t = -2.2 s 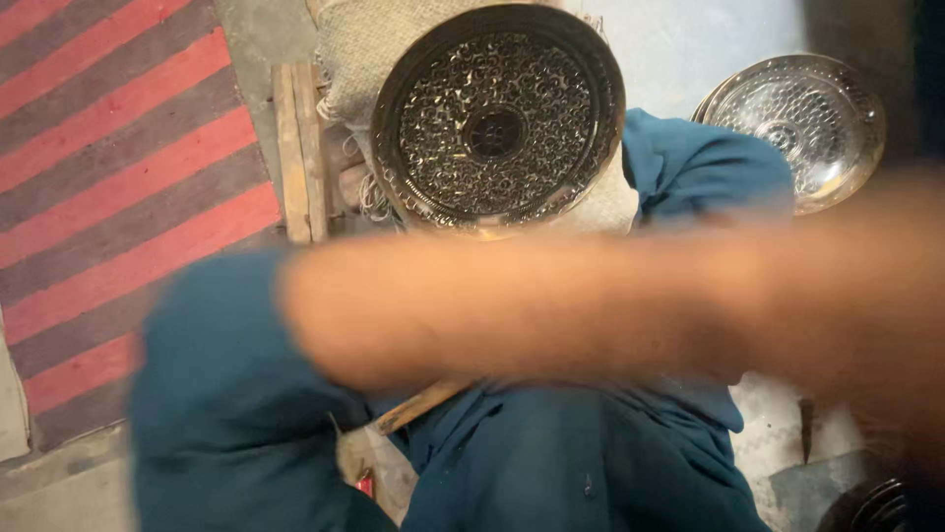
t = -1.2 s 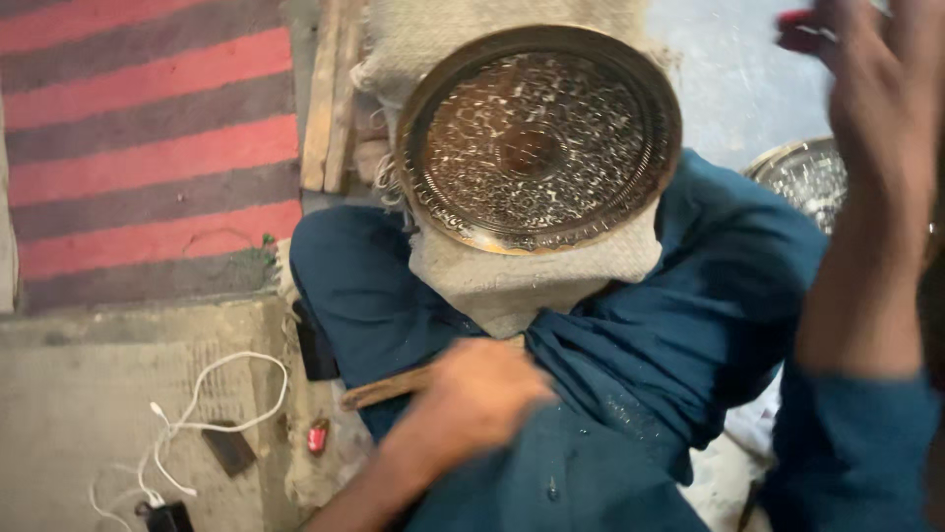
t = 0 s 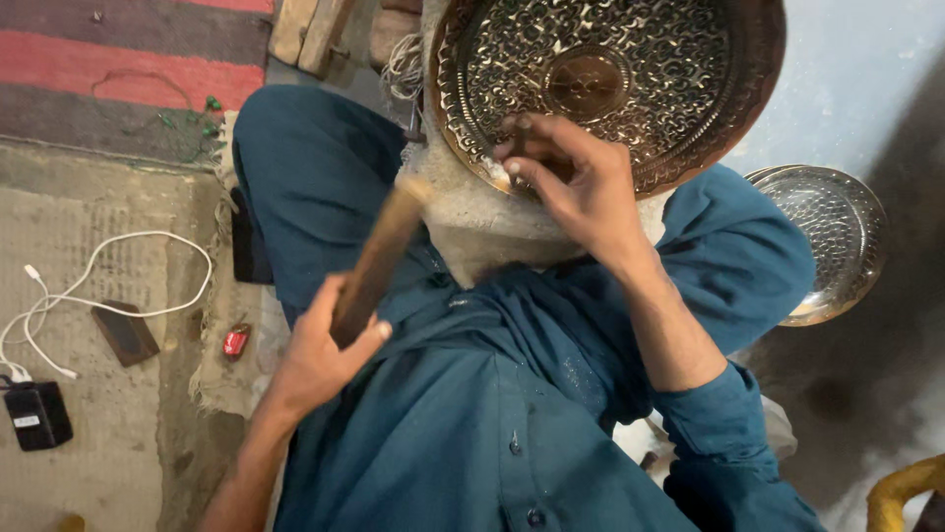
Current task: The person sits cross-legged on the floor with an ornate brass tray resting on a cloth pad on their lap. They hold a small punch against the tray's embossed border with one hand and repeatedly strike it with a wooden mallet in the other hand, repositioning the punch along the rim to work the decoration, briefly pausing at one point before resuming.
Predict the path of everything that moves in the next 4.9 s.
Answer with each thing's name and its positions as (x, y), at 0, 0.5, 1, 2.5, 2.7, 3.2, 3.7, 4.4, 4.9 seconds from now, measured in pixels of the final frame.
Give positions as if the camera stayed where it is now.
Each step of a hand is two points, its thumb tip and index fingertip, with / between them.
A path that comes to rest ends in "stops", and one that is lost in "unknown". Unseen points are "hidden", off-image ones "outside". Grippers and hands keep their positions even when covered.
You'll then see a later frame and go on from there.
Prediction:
wooden mallet stick: (375, 269) (381, 170) (375, 148) (379, 152) (389, 127) (390, 154) (354, 159) (420, 138) (392, 162)
small metal punch: (520, 145) (521, 141) (525, 150) (524, 151) (519, 145) (527, 150) (528, 149) (547, 151) (538, 160)
left hand: (385, 324)/(369, 286) (357, 228)/(349, 162) (366, 185)/(379, 76) (359, 172)/(367, 85) (353, 181)/(367, 90) (370, 188)/(374, 92) (344, 203)/(361, 108) (393, 205)/(396, 104) (364, 181)/(388, 90)
right hand: (516, 164)/(516, 122) (513, 160)/(520, 122) (521, 160)/(526, 123) (518, 168)/(516, 133) (518, 166)/(518, 128) (525, 165)/(527, 129) (530, 168)/(531, 133) (538, 172)/(548, 135) (531, 172)/(539, 136)

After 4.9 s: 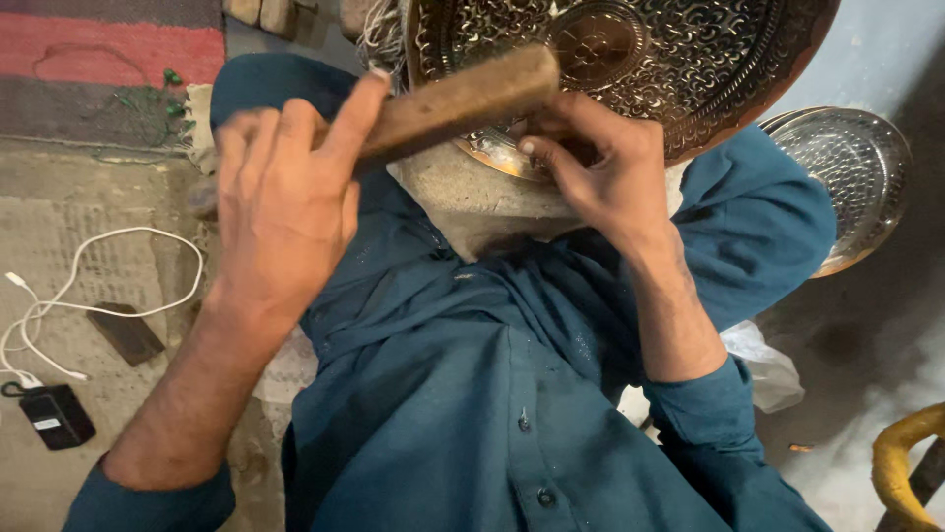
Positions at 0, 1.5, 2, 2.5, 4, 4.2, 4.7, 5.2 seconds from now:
wooden mallet stick: (376, 133) (420, 133) (397, 128) (414, 84) (393, 140) (411, 97) (393, 143) (396, 111)
left hand: (347, 170)/(362, 65) (374, 204)/(380, 118) (366, 166)/(383, 51) (366, 166)/(384, 60) (370, 169)/(358, 69) (370, 178)/(370, 80) stops
right hand: (530, 142)/(537, 101) (543, 142)/(553, 102) (543, 139)/(553, 101) (547, 147)/(558, 103) (544, 146)/(549, 105) (544, 142)/(547, 96) (542, 145)/(550, 101) (542, 149)/(547, 104)

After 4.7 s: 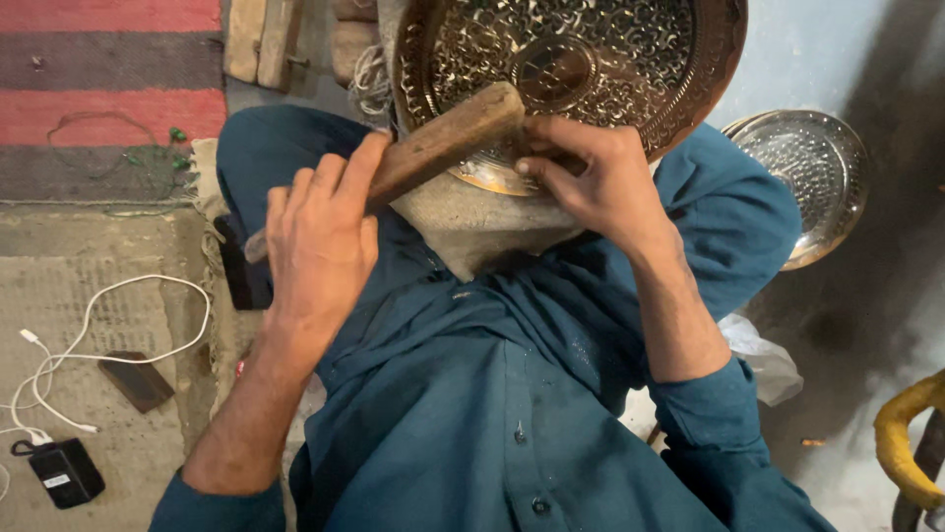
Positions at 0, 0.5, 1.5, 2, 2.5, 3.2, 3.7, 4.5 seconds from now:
wooden mallet stick: (388, 174) (389, 147) (388, 177) (381, 168) (407, 160) (380, 125) (388, 163) (435, 178)
small metal punch: (526, 145) (518, 145) (522, 150) (515, 148) (523, 140) (521, 140) (525, 143) (545, 141)
left hand: (374, 216)/(369, 125) (372, 213)/(366, 126) (371, 213)/(360, 130) (359, 216)/(358, 130) (386, 220)/(373, 139) (365, 204)/(364, 111) (354, 205)/(370, 122) (413, 242)/(401, 168)
right hand: (523, 166)/(527, 127) (523, 169)/(524, 130) (525, 170)/(520, 132) (527, 167)/(519, 131) (527, 162)/(528, 122) (523, 163)/(527, 120) (521, 165)/(524, 130) (546, 161)/(552, 119)

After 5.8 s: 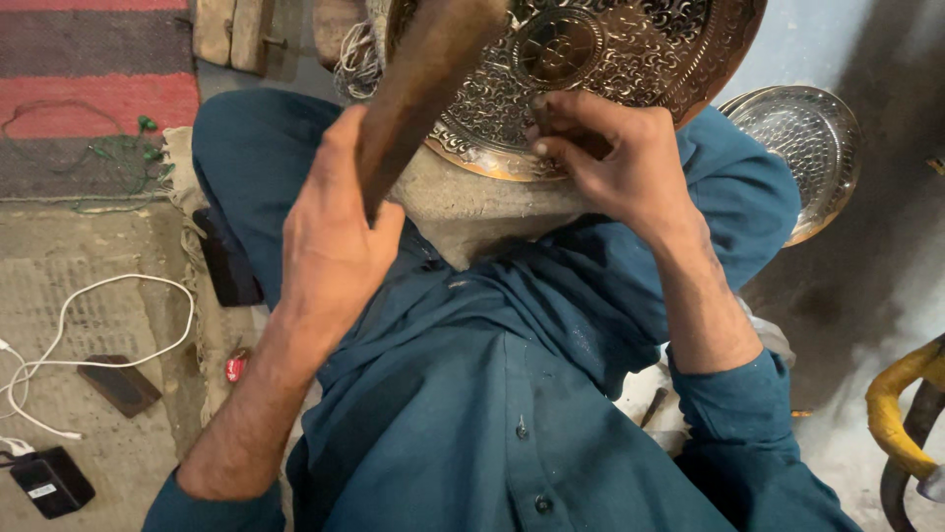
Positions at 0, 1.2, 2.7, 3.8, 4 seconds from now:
wooden mallet stick: (402, 111) (401, 162) (389, 96) (404, 347) (404, 347)
small metal punch: (542, 121) (536, 124) (534, 119) (739, 86) (713, 115)
left hand: (385, 208)/(377, 115) (374, 198)/(358, 109) (370, 191)/(359, 105) (388, 126)/(367, 73) (405, 14)/outside
right hand: (543, 143)/(547, 101) (540, 147)/(538, 105) (539, 146)/(538, 104) (742, 48)/(730, 31) (699, 52)/(706, 53)

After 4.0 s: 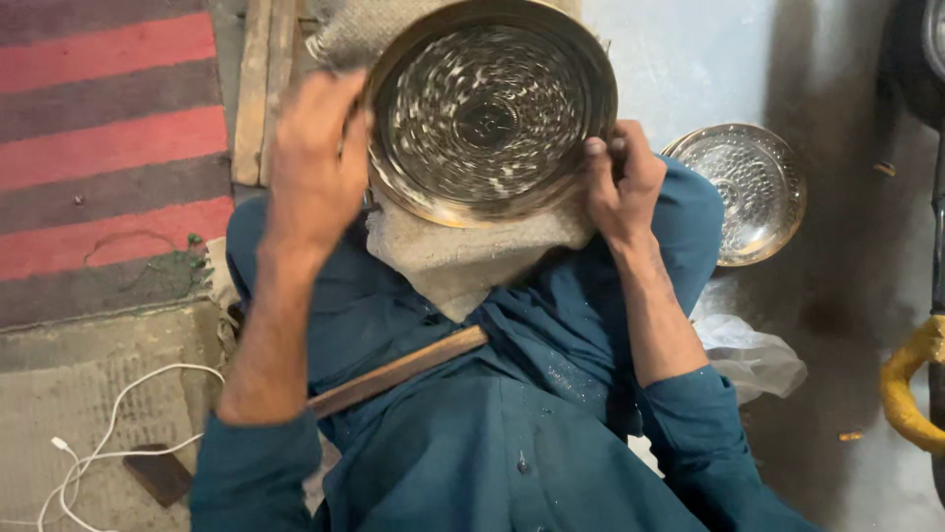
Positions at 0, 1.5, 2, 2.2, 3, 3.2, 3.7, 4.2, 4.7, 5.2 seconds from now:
wooden mallet stick: (394, 372) (395, 363) (348, 310) (301, 263) (300, 170) (309, 163) (306, 181) (315, 159) (330, 155) (337, 191)
small metal punch: (616, 148) (533, 185) (451, 184) (455, 176) (447, 170) (449, 170) (447, 172) (442, 174) stops
left hand: (370, 116)/(370, 80) (408, 382)/(386, 359) (372, 344)/(342, 331) (351, 320)/(315, 302) (299, 239)/(300, 163) (307, 231)/(301, 141) (289, 220)/(309, 132) (294, 229)/(293, 136) (296, 227)/(298, 144) (296, 244)/(308, 160)
right hand: (589, 106)/(597, 106) (537, 201)/(527, 177) (450, 202)/(443, 175) (453, 197)/(447, 163) (444, 191)/(442, 153) (443, 190)/(440, 151) (437, 189)/(436, 148) (439, 191)/(433, 153) (445, 196)/(437, 163) (447, 197)/(437, 162)

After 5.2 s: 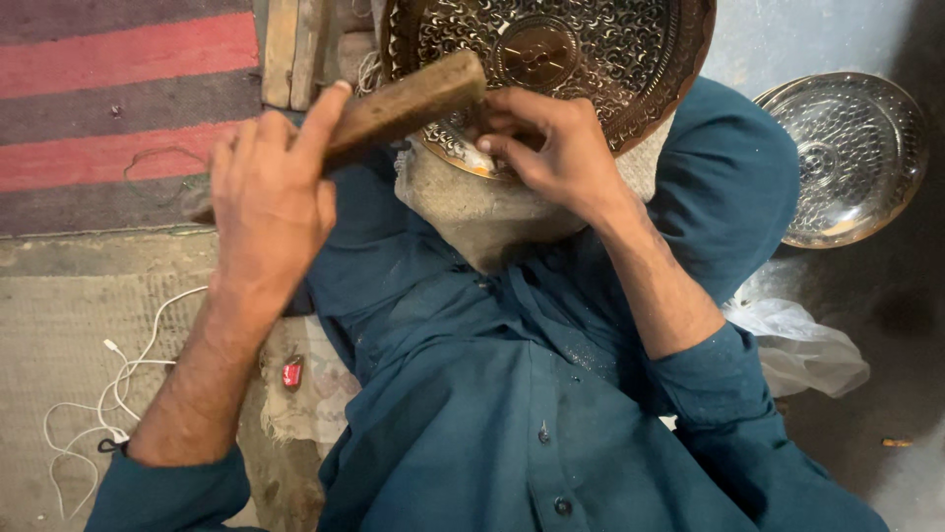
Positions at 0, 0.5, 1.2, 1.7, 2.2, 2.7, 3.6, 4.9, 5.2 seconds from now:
wooden mallet stick: (347, 136) (341, 104) (367, 134) (331, 111) (368, 112) (350, 132) (383, 138) (360, 135) (355, 101)
small metal punch: (483, 121) (480, 118) (481, 117) (485, 119) (482, 119) (482, 120) (498, 122) (505, 127) (498, 122)
left hand: (317, 182)/(329, 87) (323, 175)/(320, 79) (345, 201)/(330, 117) (342, 180)/(305, 85) (321, 181)/(323, 92) (314, 181)/(328, 92) (361, 205)/(352, 130) (339, 175)/(347, 85) (323, 162)/(328, 77)
right hand: (486, 141)/(478, 99) (487, 142)/(478, 101) (486, 142)/(483, 100) (485, 141)/(482, 101) (488, 141)/(481, 103) (491, 143)/(479, 101) (501, 144)/(497, 105) stops

